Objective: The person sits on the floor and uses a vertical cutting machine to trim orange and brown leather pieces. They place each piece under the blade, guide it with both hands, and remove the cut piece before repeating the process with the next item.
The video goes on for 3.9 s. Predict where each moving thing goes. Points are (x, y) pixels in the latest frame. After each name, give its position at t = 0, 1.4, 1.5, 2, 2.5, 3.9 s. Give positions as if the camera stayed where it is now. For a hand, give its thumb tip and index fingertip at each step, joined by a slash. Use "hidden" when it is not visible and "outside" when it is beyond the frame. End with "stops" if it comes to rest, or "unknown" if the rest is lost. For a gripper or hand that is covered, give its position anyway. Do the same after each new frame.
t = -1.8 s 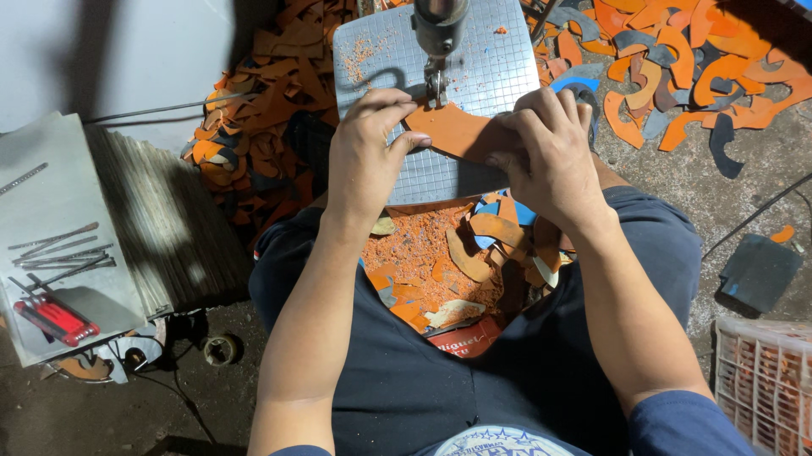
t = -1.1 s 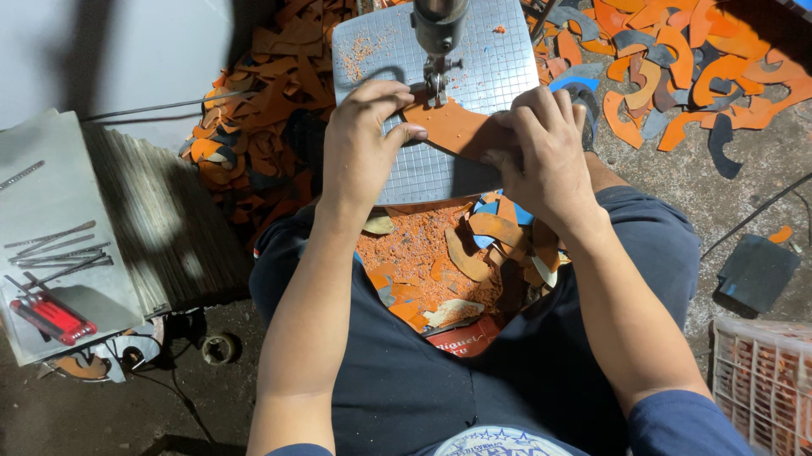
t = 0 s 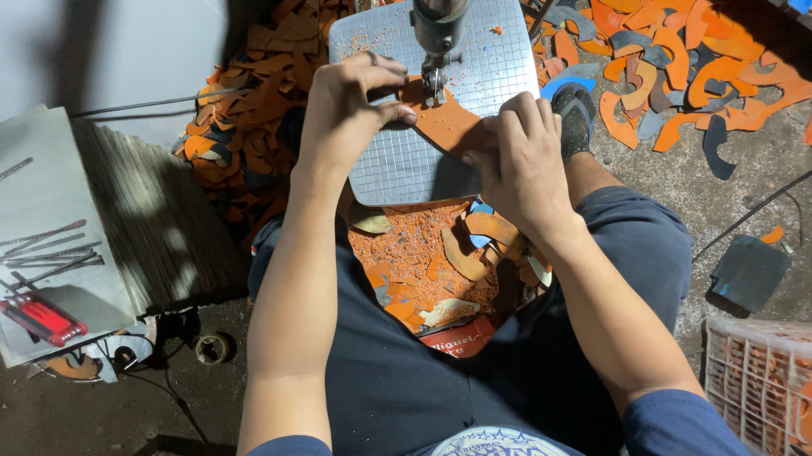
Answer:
left hand: (416, 109)/(407, 78) (452, 138)/(404, 87) (453, 136)/(405, 85) (450, 132)/(410, 87) (442, 126)/(412, 70) (467, 173)/(413, 99)
right hand: (475, 155)/(489, 124) (461, 145)/(481, 131) (462, 146)/(482, 130) (454, 143)/(480, 129) (447, 140)/(473, 130) (481, 128)/(459, 80)

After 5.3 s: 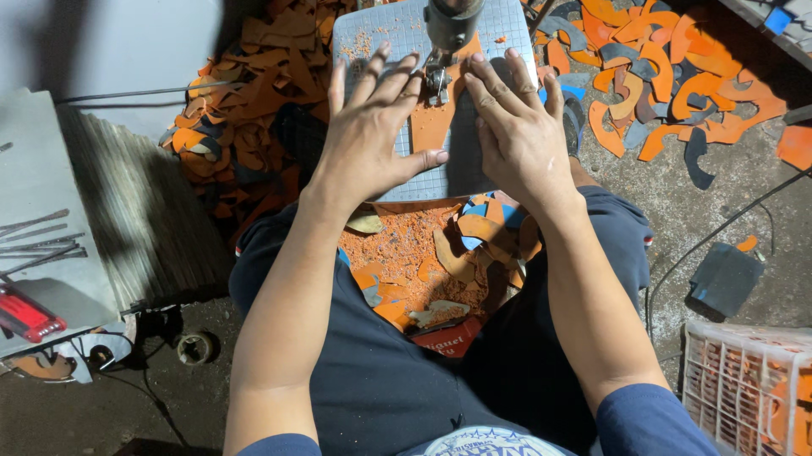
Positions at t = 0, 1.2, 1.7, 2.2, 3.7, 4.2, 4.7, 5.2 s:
orange leather piece: (439, 101) (441, 80) (444, 75) (446, 72) (462, 62) (501, 88) (500, 90) (496, 98)
small orange leather offcut: hidden hidden hidden hidden (461, 95) (480, 109) (477, 113) (322, 119)
left hand: (446, 163)/(411, 80) (410, 138)/(358, 62) (401, 122)/(351, 54) (392, 95)/(330, 15) (458, 172)/(463, 120) (457, 168)/(471, 126) (445, 168)/(471, 125) (327, 172)/(324, 139)
right hand: (484, 121)/(469, 75) (485, 118)/(475, 74) (484, 119)/(476, 75) (482, 120)/(475, 76) (489, 110)/(486, 81) (494, 151)/(502, 121) (474, 169)/(488, 122) (477, 173)/(489, 123)

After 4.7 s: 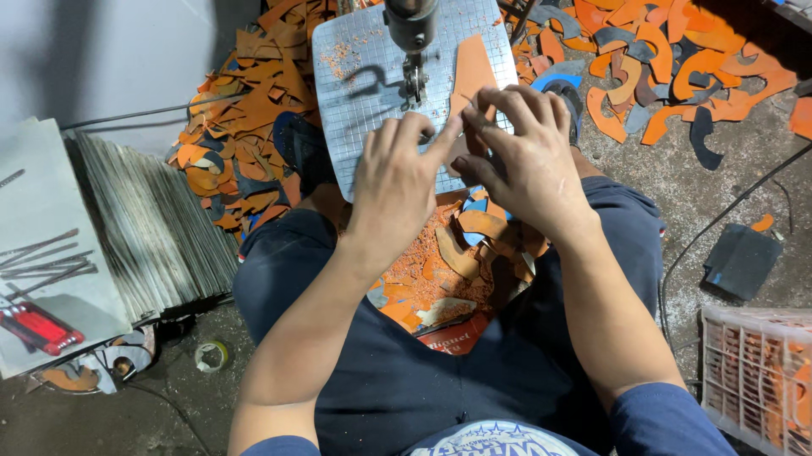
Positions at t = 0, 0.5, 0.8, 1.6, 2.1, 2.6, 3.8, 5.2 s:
tan curved leather piece: (452, 255) (452, 255) (452, 255) (452, 255) (423, 283) (443, 239) (429, 173) (410, 120)
small orange leather offcut: (458, 108) (308, 126) hidden hidden hidden hidden hidden hidden
left hand: (431, 165)/(453, 121) (317, 177)/(312, 145) (283, 122)/(260, 91) (389, 165)/(376, 165) (387, 153)/(364, 161) (378, 143)/(362, 149) (395, 156)/(392, 149) (393, 149)/(382, 117)
right hand: (460, 164)/(471, 116) (463, 168)/(471, 117) (448, 182)/(476, 107) (453, 257)/(466, 246) (438, 274)/(448, 253) (446, 239)/(449, 239) (495, 156)/(495, 133) (459, 138)/(455, 91)

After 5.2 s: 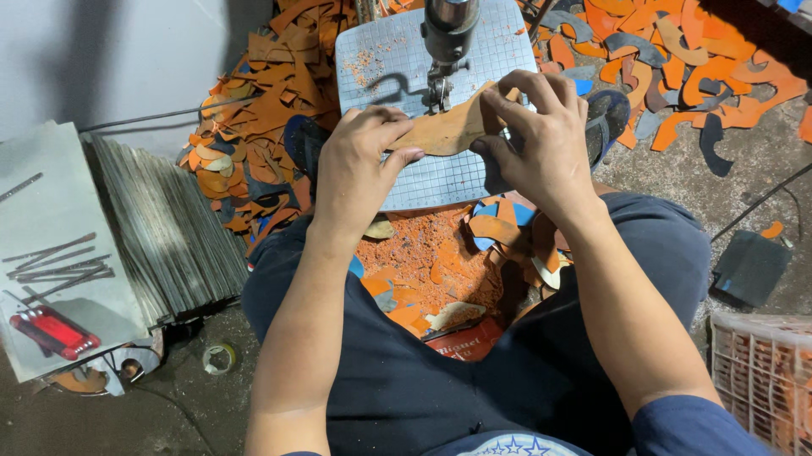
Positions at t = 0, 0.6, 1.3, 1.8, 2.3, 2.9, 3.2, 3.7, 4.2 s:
tan curved leather piece: (450, 129) (453, 123) (452, 121) (451, 119) (448, 116) (445, 110) (446, 111) (447, 111) (452, 116)
left hand: (421, 156)/(410, 123) (422, 146)/(411, 119) (420, 138)/(408, 115) (419, 135)/(409, 110) (415, 126)/(402, 102) (412, 114)/(384, 91) (406, 107)/(374, 92) (428, 138)/(389, 113) (456, 147)/(391, 92)
right hand: (486, 145)/(485, 97) (480, 141)/(488, 98) (479, 135)/(488, 94) (478, 135)/(490, 93) (469, 135)/(494, 99) (462, 134)/(491, 115) (460, 135)/(492, 111) (461, 135)/(491, 115) (482, 143)/(492, 111)

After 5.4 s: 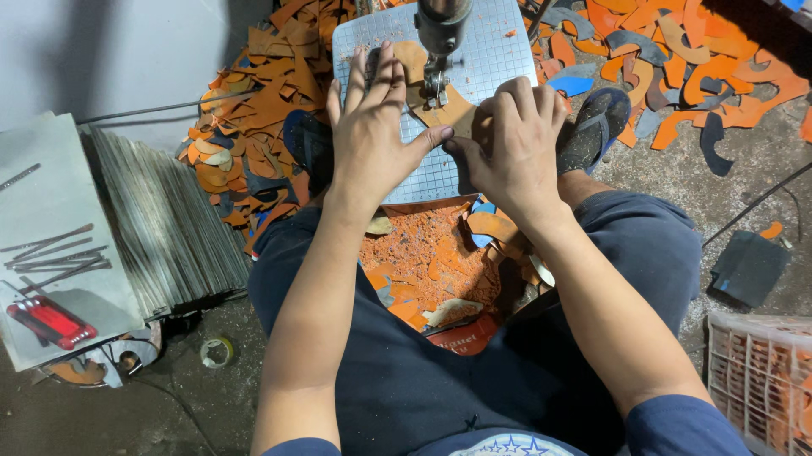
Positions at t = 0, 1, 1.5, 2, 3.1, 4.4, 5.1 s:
tan curved leather piece: (444, 108) (441, 104) (443, 113) (441, 109) (441, 95) (442, 80) (447, 74)
left hand: (449, 133)/(393, 64) (438, 130)/(406, 52) (461, 156)/(407, 84) (447, 154)/(414, 85) (426, 150)/(418, 85) (441, 140)/(411, 102) (436, 134)/(408, 90)
right hand: (459, 140)/(486, 111) (440, 136)/(475, 118) (477, 154)/(481, 121) (469, 152)/(476, 127) (435, 151)/(460, 133) (467, 118)/(455, 72) (464, 112)/(457, 69)

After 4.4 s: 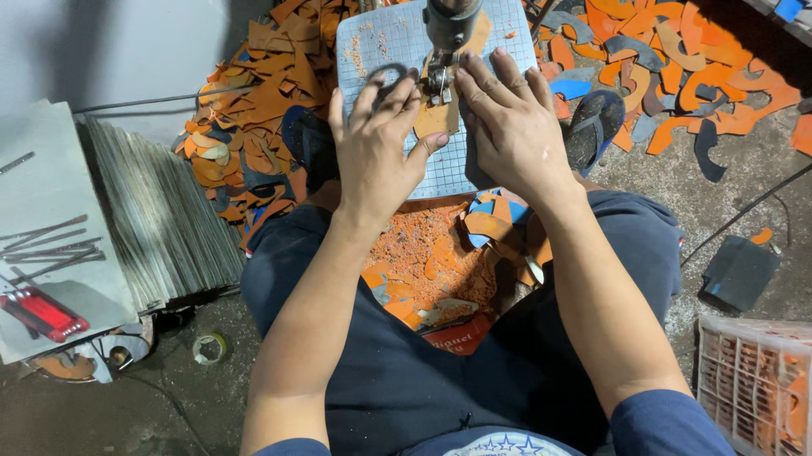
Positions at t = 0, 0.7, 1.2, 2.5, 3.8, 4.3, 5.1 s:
tan curved leather piece: (448, 79) (454, 73) (458, 64) (462, 54) (466, 43) (484, 42) (523, 91)
small tan leather offcut: hidden hidden hidden hidden hidden (468, 73) (466, 94)
left hand: (446, 139)/(417, 100) (440, 133)/(414, 89) (432, 123)/(404, 90) (429, 107)/(400, 82) (429, 92)/(385, 58) (384, 66)/(363, 54) (509, 177)/(481, 110)
right hand: (472, 118)/(461, 71) (469, 111)/(463, 68) (469, 112)/(464, 70) (471, 102)/(466, 55) (471, 94)/(472, 46) (489, 93)/(494, 60) (504, 155)/(548, 97)

